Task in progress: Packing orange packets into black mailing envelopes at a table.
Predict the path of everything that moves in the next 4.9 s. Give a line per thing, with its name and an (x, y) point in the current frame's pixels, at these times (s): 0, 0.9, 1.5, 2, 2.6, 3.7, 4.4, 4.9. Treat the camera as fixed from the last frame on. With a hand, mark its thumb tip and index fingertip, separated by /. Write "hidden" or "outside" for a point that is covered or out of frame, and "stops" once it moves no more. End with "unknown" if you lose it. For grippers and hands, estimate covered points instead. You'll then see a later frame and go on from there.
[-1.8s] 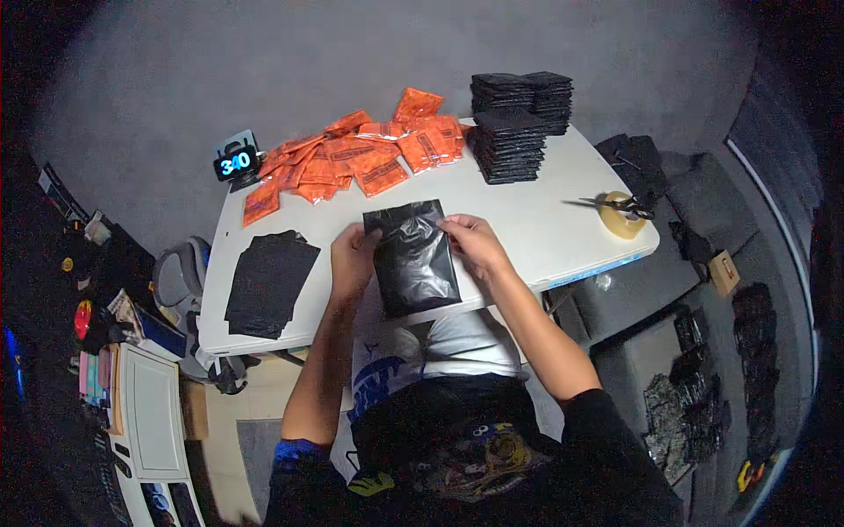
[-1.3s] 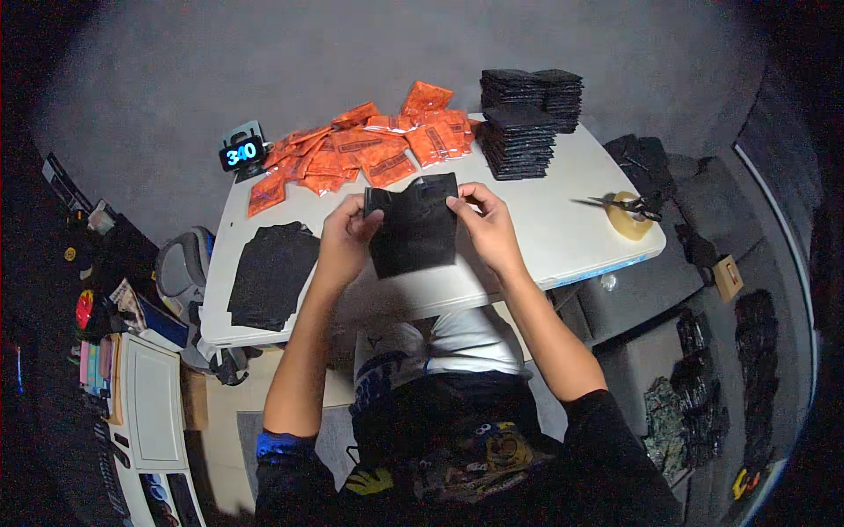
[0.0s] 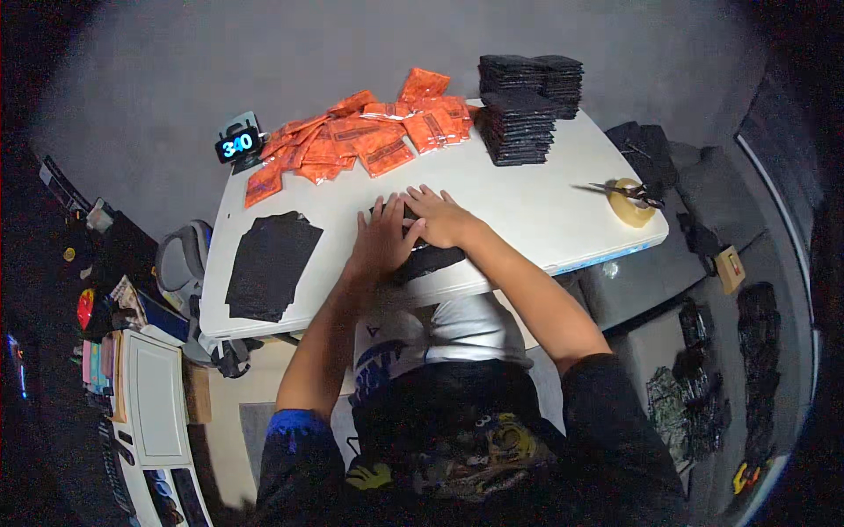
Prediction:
left hand: (420, 228)/(398, 198) (425, 232)/(396, 199) (427, 239)/(397, 199) (429, 239)/(396, 198) (413, 270)/(399, 233) (391, 301)/(398, 283) (382, 255)/(380, 263) (385, 247)/(379, 248)
right hand: (405, 226)/(404, 196) (406, 234)/(404, 193) (410, 235)/(404, 198) (409, 239)/(404, 199) (415, 262)/(419, 215) (455, 292)/(445, 282) (449, 255)/(453, 255) (445, 248)/(454, 249)

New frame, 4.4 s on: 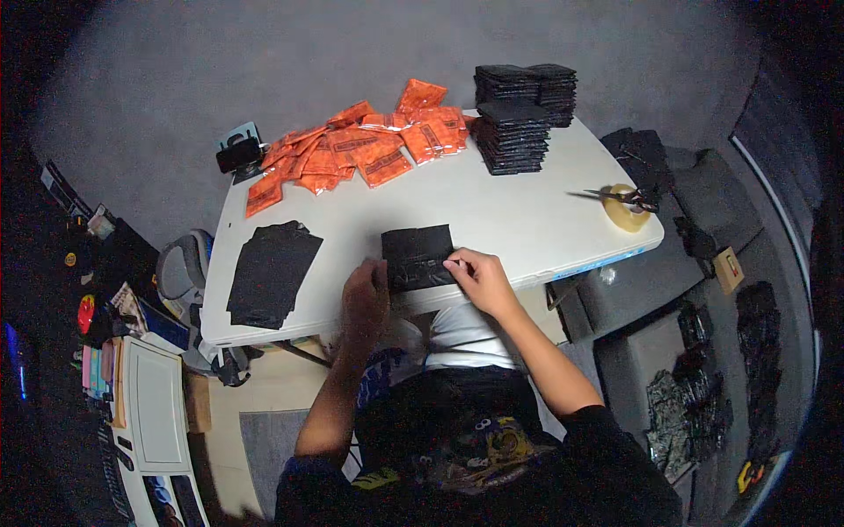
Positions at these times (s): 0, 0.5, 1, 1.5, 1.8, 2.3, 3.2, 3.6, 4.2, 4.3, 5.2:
left hand: (382, 263)/(379, 271) (385, 256)/(379, 257) (389, 256)/(374, 260) (427, 293)/(417, 257) (424, 300)/(415, 262) (411, 298)/(399, 261) (507, 290)/(508, 274) (522, 285)/(523, 275) (466, 294)/(463, 287) (428, 280)/(430, 275) (382, 254)/(404, 253)
right hand: (448, 263)/(452, 263) (444, 256)/(453, 257) (442, 257)/(452, 255) (447, 259)/(455, 255) (427, 291)/(425, 261) (423, 322)/(436, 271) (434, 313)/(445, 282) (411, 326)/(415, 286) (421, 322)/(428, 272) (424, 324)/(428, 274) (430, 319)/(432, 274)

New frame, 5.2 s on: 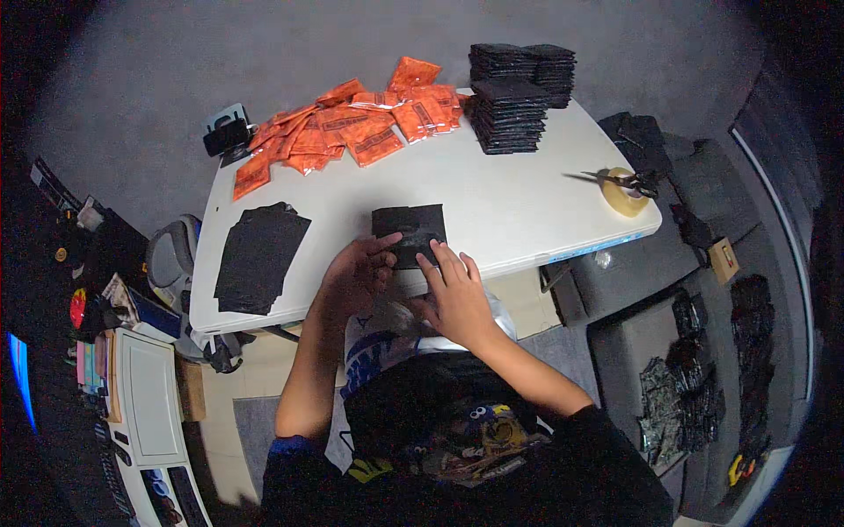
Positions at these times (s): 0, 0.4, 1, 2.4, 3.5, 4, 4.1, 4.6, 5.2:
black mailing envelope: (409, 236) (408, 236) (409, 235) (405, 236) (401, 171) (414, 222) (414, 222) (405, 220) (403, 221)
left hand: (370, 235)/(393, 234) (367, 234)/(394, 236) (372, 239)/(394, 245) (407, 268)/(395, 236) (380, 187)/(375, 173) (381, 210)/(373, 201) (392, 208)/(381, 195) (422, 226)/(392, 199) (421, 228)/(387, 203)
right hand: (421, 302)/(423, 256) (421, 303)/(422, 256) (424, 303)/(423, 256) (427, 303)/(421, 248) (429, 183)/(429, 171) (450, 205)/(446, 185) (423, 200)/(418, 173) (404, 229)/(408, 195) (408, 226)/(413, 196)

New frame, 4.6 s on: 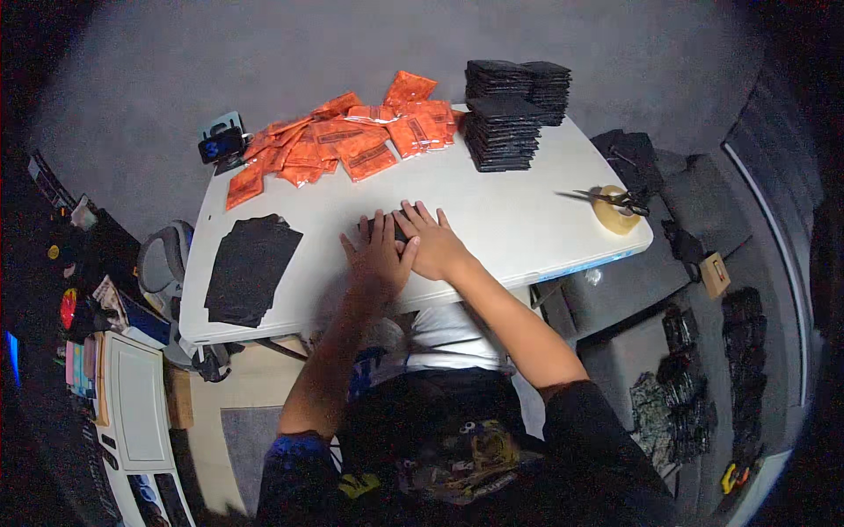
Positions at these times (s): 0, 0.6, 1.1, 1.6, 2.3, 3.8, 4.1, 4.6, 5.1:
black mailing envelope: (396, 237) (394, 238) (400, 237) (407, 236) (501, 93) (515, 105) (508, 115) stops
left hand: (413, 243)/(384, 216) (412, 246)/(379, 219) (398, 252)/(374, 223) (383, 221)/(387, 200) (468, 80)/(452, 73) (478, 103)/(464, 100) (487, 120)/(479, 104) (487, 127)/(479, 111) (499, 129)/(491, 113)
right hand: (395, 246)/(399, 212) (399, 243)/(405, 213) (411, 249)/(418, 220) (423, 238)/(434, 210) (512, 89)/(514, 99) (507, 99)/(511, 92) (488, 104)/(482, 98) (496, 117)/(489, 112) (502, 122)/(494, 115)

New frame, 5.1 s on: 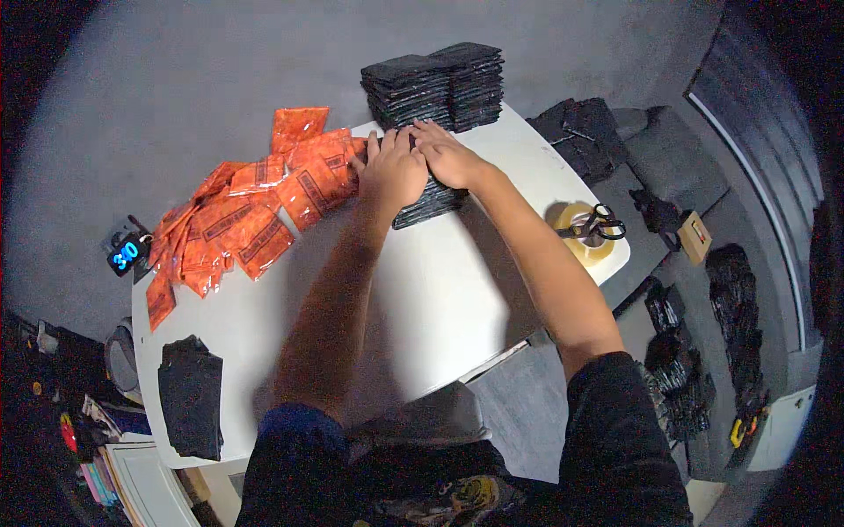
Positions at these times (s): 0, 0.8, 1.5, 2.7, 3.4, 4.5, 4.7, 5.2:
black mailing envelope: (193, 398) (193, 398) (193, 398) (193, 398) (295, 323) (367, 309) stops
orange packet: (264, 248) (264, 248) (264, 248) (264, 248) (264, 248) (264, 248) (266, 240) (255, 264)
left hand: (413, 153)/(401, 130) (383, 151)/(399, 155) (360, 304)/(354, 293) (214, 401)/(210, 402) (243, 332)/(246, 333) (265, 355)/(263, 353) (267, 357)/(266, 354) (251, 346)/(253, 348)
right hand: (415, 143)/(405, 130) (420, 139)/(412, 154) (429, 291)/(460, 314) (260, 387)/(247, 376) (323, 342)/(316, 323) (279, 247)/(303, 235) (281, 234)/(305, 226) (261, 232)/(254, 210)

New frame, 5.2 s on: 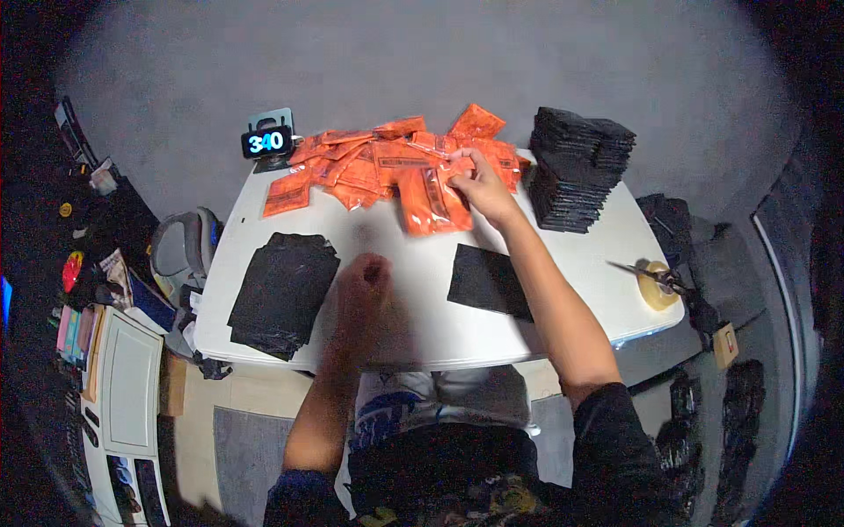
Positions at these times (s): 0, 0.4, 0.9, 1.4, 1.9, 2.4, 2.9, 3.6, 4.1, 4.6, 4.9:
orange packet: (434, 200) (414, 293) (420, 295) (415, 294) (408, 289) (408, 291) (407, 291) (408, 291) (407, 290) (404, 298) (402, 307)
left hand: (385, 268)/(381, 272) (354, 254)/(357, 255) (397, 301)/(398, 277) (397, 314)/(394, 291) (425, 303)/(404, 267) (425, 302)/(401, 267) (410, 312)/(387, 274) (426, 303)/(399, 266) (419, 304)/(399, 269) (400, 312)/(372, 295) (412, 308)/(388, 281)
right hand: (447, 179)/(447, 161) (430, 246)/(421, 215) (448, 331)/(456, 295) (447, 315)/(450, 275) (420, 300)/(412, 260) (425, 299)/(414, 260) (424, 304)/(432, 264) (423, 297)/(413, 264) (421, 297)/(414, 264) (451, 291)/(470, 274) (450, 299)/(471, 283)

